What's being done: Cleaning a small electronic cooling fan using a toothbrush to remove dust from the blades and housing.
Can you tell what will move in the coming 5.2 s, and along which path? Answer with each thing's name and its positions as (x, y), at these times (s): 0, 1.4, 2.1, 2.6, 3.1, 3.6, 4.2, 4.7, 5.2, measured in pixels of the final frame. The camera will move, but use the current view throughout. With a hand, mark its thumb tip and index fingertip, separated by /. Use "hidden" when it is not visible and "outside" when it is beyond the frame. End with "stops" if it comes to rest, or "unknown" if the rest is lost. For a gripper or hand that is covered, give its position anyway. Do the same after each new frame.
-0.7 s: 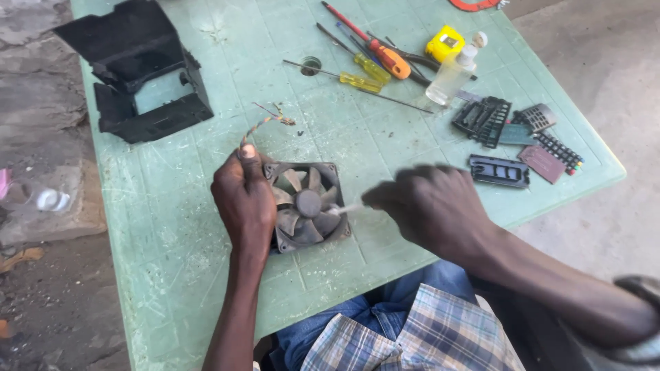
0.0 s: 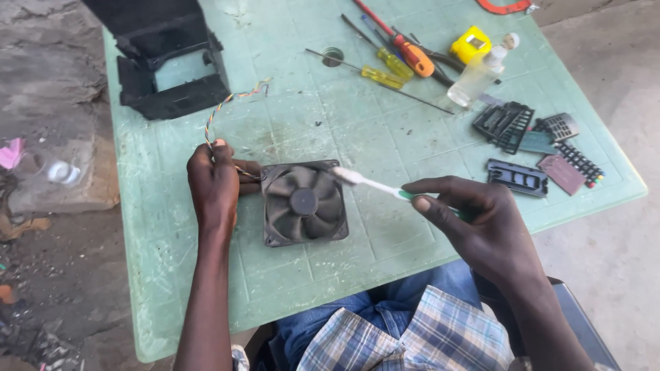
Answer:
dusty black cooling fan with wires: (303, 202) (305, 206) (316, 199) (320, 198) (325, 198) (312, 197) (318, 196) stops
white and green toothbrush: (397, 193) (364, 210) (349, 228) (331, 238) (407, 243) (394, 212) (354, 201) (372, 188) (371, 197)
left hand: (219, 146)/(236, 154) (310, 265)/(258, 166) (329, 246)/(270, 171) (338, 243)/(274, 170) (338, 236)/(281, 169) (316, 247)/(304, 180) (331, 207)/(311, 186) (329, 210)/(308, 191) (331, 210)/(310, 195)
right hand: (414, 204)/(405, 193) (377, 226)/(372, 210) (366, 251)/(361, 225) (355, 258)/(339, 236) (438, 269)/(424, 252) (405, 232)/(404, 217) (368, 215)/(360, 201) (391, 207)/(381, 189) (388, 213)/(375, 204)

